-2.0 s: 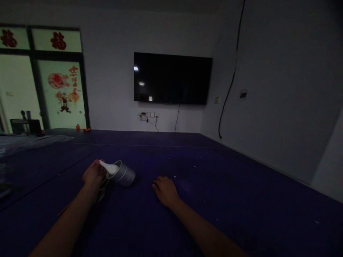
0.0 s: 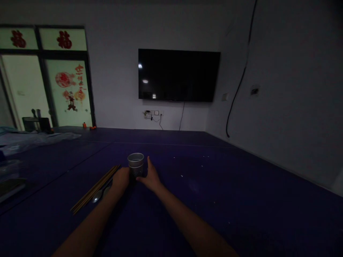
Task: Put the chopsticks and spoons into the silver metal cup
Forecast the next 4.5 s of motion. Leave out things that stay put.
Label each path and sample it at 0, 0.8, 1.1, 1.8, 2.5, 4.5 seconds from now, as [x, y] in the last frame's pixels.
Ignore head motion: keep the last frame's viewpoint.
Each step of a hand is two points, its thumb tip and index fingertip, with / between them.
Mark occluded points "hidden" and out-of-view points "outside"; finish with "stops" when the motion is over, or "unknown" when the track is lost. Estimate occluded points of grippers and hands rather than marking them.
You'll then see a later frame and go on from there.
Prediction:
white ceramic spoon: [117, 180] [118, 187] stops
left hand: [127, 174]/[128, 177] [167, 194]/[169, 194] [163, 190]/[163, 192] [148, 177]/[146, 177] [141, 174]/[138, 178] [115, 175]/[108, 180]
right hand: [137, 181]/[148, 157] [180, 178]/[183, 187] [179, 180]/[182, 188] [178, 183]/[181, 190] stops

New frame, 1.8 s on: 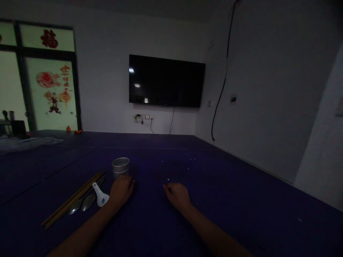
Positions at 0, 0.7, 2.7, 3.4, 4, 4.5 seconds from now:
bundle of wooden chopsticks: [75, 197] [75, 197] [83, 193] [76, 197] [74, 198] [69, 191]
left hand: [134, 182]/[133, 182] [128, 180]/[125, 183] [99, 182]/[91, 188] [97, 183]/[92, 187] [95, 186]/[93, 185] [85, 175]/[84, 175]

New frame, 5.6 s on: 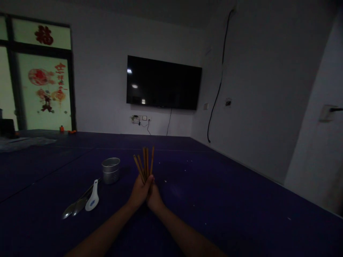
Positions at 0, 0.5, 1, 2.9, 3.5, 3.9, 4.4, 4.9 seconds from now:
bundle of wooden chopsticks: [145, 173] [140, 176] [144, 197] [143, 201] stops
left hand: [153, 175]/[152, 175] [149, 174]/[149, 178] [150, 189]/[151, 193] [140, 191]/[139, 195] [146, 189]/[146, 185] [143, 190]/[145, 189] [142, 190]/[144, 191] [141, 190]/[142, 190]
right hand: [141, 184]/[138, 178] [142, 189]/[141, 198] [150, 189]/[146, 192] [147, 195]/[143, 193] [147, 195]/[143, 195] stops

